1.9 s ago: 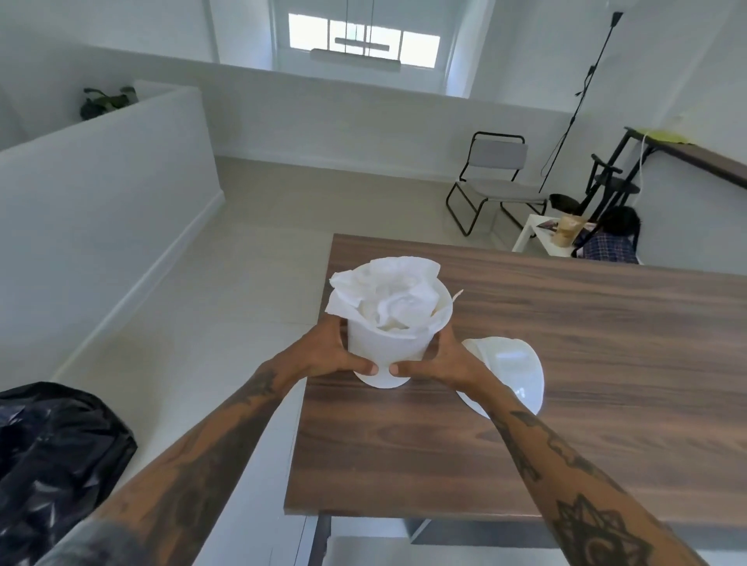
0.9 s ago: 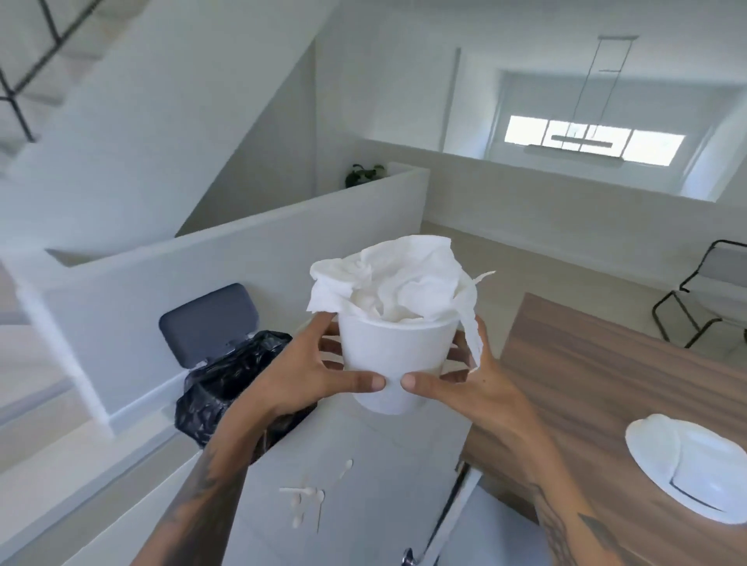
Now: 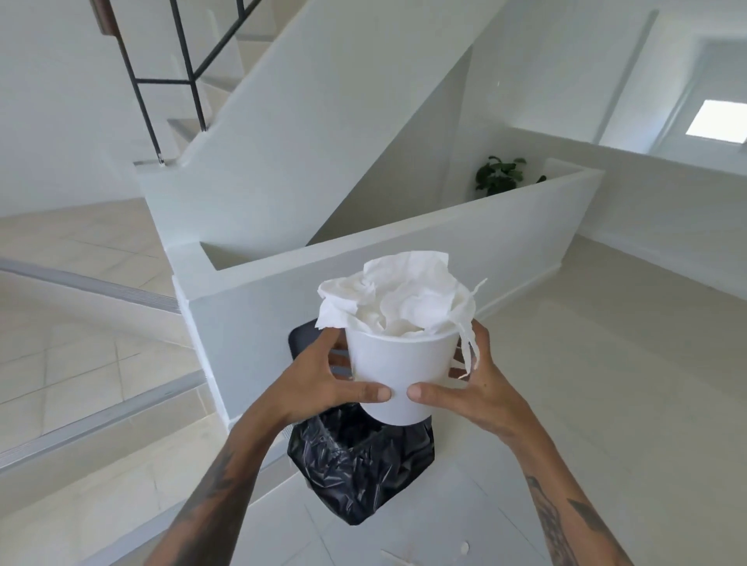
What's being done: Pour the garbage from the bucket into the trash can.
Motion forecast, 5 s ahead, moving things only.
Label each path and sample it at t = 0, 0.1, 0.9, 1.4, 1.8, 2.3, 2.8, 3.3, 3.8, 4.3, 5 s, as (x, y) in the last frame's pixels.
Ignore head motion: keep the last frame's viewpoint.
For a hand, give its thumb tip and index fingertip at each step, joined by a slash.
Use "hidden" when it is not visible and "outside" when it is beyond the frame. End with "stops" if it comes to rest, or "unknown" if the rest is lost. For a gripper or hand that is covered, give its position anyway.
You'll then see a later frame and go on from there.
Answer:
small white plastic bucket: (402, 365) (406, 359) (389, 380) (387, 390) (389, 388) (399, 380) (410, 370) (402, 375) (417, 362) (384, 379) (380, 390)
wad of white paper waste: (405, 296) (405, 300) (365, 389) (370, 414) (370, 418) (373, 427) stops
yellowish plastic bag: hidden hidden hidden hidden hidden hidden hidden hidden hidden (422, 403) (409, 414)
left hand: (388, 395)/(367, 327) (393, 383)/(379, 329) (338, 417)/(338, 414) (364, 402)/(365, 403) (360, 417)/(359, 408) (343, 433)/(347, 427) (344, 437)/(348, 430) (341, 442)/(349, 431) (340, 443)/(349, 432) (340, 444)/(349, 432) (353, 392)/(355, 398)
right hand: (413, 393)/(451, 310) (412, 383)/(439, 302) (387, 393)/(387, 358) (377, 382)/(383, 375) (380, 370)/(384, 374) (378, 371)/(381, 369) (385, 365)/(389, 361) (382, 365)/(386, 361) (392, 365)/(393, 360) (380, 367)/(390, 363) (390, 375)/(392, 372)

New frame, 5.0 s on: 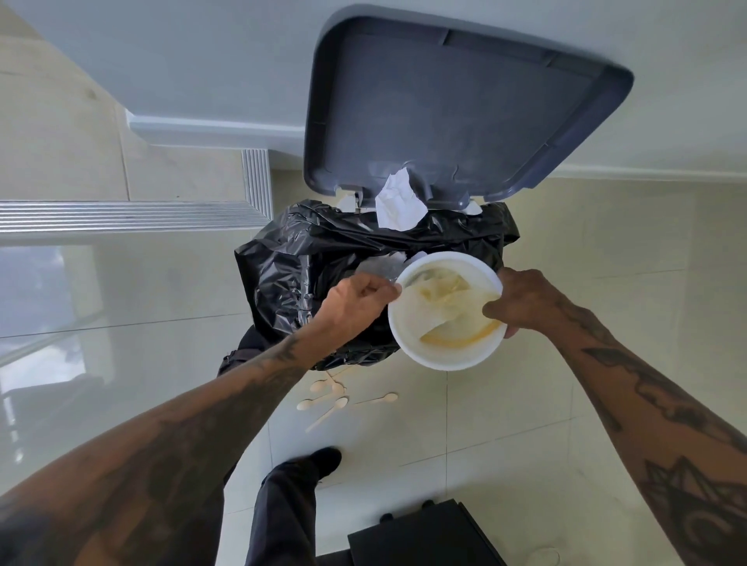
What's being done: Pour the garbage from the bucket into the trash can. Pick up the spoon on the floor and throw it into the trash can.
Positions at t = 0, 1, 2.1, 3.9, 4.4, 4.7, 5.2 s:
small white plastic bucket: (447, 310) (412, 297) (486, 287) hidden hidden (482, 327) (482, 327)
yellowish plastic bag: (449, 308) (436, 309) (374, 290) (383, 282) stops
left hand: (397, 287)/(392, 289) (424, 334)/(441, 269) (368, 310)/(369, 257) unknown
right hand: (490, 308)/(494, 291) (467, 295)/(463, 302) (538, 288)/(536, 301) unknown

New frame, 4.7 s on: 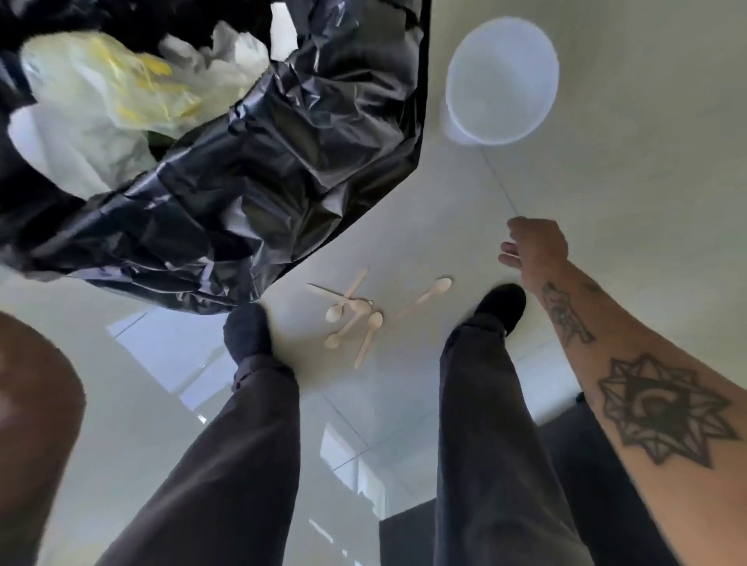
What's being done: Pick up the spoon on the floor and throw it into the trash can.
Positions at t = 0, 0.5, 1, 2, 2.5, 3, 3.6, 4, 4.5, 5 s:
wooden spoon: (427, 295) (427, 295) (419, 312) (392, 328) (404, 320) (534, 233) (207, 72) (145, 50) (192, 34) (238, 18)
wooden spoon: (369, 336) (369, 336) (369, 336) (384, 338) (396, 329) (522, 287) (190, 106) (118, 51) (158, 16) outside
wooden spoon: (343, 330) (343, 330) (343, 330) (376, 300) (374, 299) (335, 202) outside outside hidden hidden
pair of wooden spoons: (344, 299) (344, 299) (351, 296) (366, 303) (368, 316) (400, 222) (42, 20) outside hidden hidden

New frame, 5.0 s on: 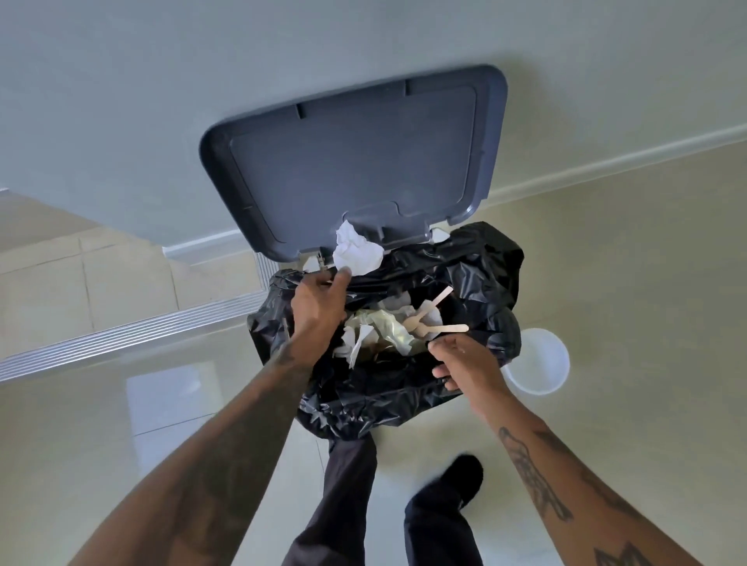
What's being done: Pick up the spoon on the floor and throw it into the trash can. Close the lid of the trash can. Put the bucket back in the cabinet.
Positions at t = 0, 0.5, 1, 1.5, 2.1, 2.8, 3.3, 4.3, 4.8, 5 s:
small white plastic bucket: (539, 362) (539, 362) (539, 362) (539, 362) (539, 362) (539, 362) (539, 362) outside hidden hidden
gray trash can lid: (356, 161) (356, 161) (356, 161) (372, 191) (391, 314) (379, 301) stops
crumpled white paper piece: (356, 251) (372, 336) (372, 343) (372, 343) hidden hidden hidden hidden hidden hidden
left hand: (346, 266)/(347, 283) (367, 354)/(361, 366) (206, 188)/(224, 199) (192, 191)/(230, 229) (296, 394)/(307, 381) (509, 341)/(515, 335) (517, 368)/(504, 359) outside unknown
right hand: (432, 342)/(431, 347) (465, 351)/(462, 355) (516, 129)/(510, 136) (533, 107)/(527, 129) (516, 340)/(520, 342) (594, 355)/(593, 349) (583, 371)/(580, 364) outside unknown

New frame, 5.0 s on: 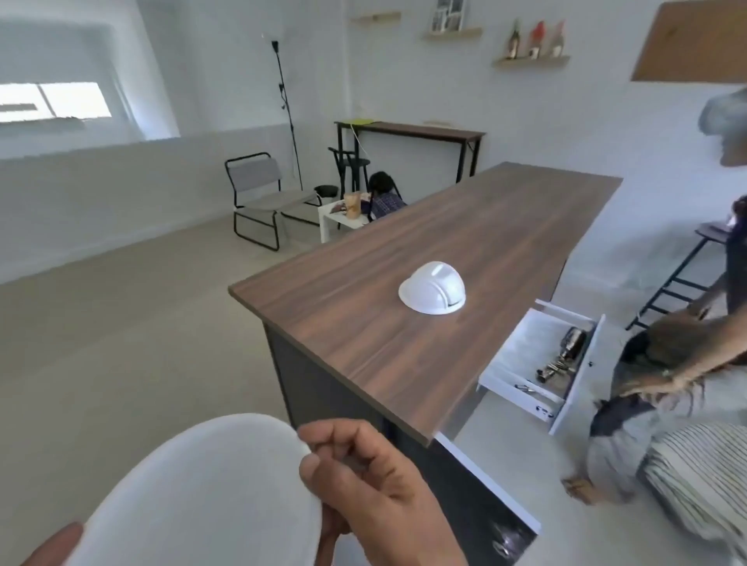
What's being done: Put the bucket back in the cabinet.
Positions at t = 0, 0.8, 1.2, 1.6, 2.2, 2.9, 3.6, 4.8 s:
small white plastic bucket: (204, 502) outside outside (555, 301) (438, 283) (427, 280) (440, 289) (467, 308)
white domed swing lid: (433, 288) (433, 288) (433, 288) (433, 288) (433, 288) (440, 283) (418, 255) (426, 274)
right hand: (293, 468)/(292, 454) outside outside (566, 257)/(554, 255) (446, 248)/(437, 251) (448, 290)/(428, 262) (438, 261)/(403, 228) (462, 254)/(456, 265)

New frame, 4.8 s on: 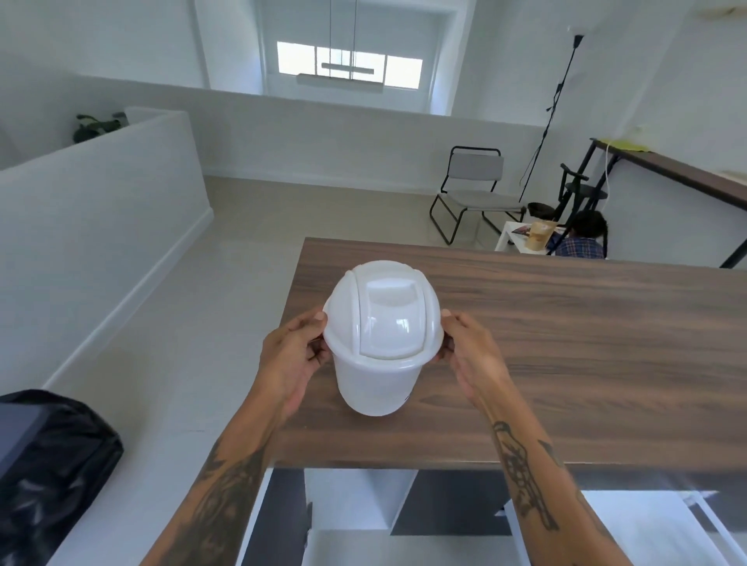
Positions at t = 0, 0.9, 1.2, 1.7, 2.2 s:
small white plastic bucket: (378, 376) hidden hidden (350, 526) (350, 492)
white domed swing lid: (384, 313) outside outside (353, 495) (354, 463)
left hand: (325, 317)/(331, 311) outside outside (330, 492)/(327, 496) (333, 461)/(332, 462)
right hand: (441, 318)/(428, 327) outside outside/(403, 558) (378, 504)/(371, 493) (377, 467)/(371, 465)

